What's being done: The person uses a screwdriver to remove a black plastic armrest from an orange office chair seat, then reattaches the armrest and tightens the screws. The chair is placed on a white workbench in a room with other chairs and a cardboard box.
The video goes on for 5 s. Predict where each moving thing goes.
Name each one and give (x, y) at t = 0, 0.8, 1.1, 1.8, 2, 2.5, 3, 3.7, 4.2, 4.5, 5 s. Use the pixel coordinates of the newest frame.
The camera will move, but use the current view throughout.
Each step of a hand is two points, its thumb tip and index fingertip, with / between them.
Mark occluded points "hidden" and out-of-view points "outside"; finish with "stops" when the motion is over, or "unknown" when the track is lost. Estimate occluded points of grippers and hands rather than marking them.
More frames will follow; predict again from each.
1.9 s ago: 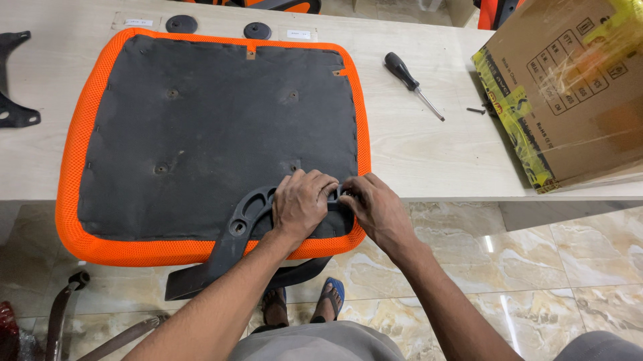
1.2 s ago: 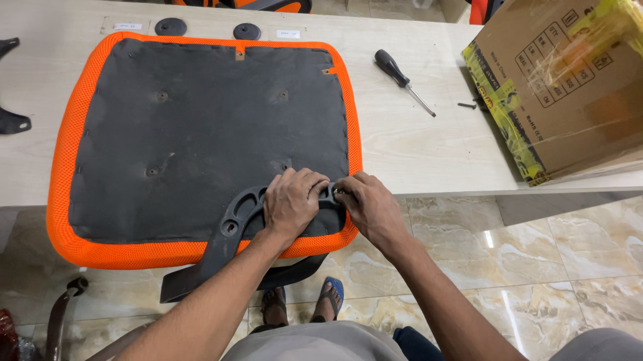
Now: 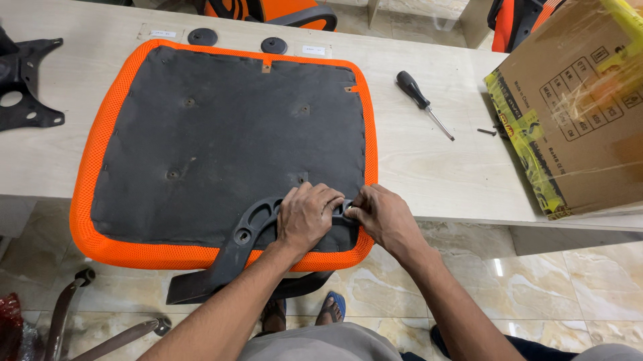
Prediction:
right hand: (349, 215)/(363, 212) (347, 216)/(357, 209) (348, 216)/(360, 209) (344, 215)/(360, 207) (348, 213)/(355, 208) (350, 214)/(359, 207) (349, 212)/(352, 208) (348, 217)/(352, 203) (349, 213)/(355, 208) (348, 213)/(352, 208) (348, 215)/(358, 207)

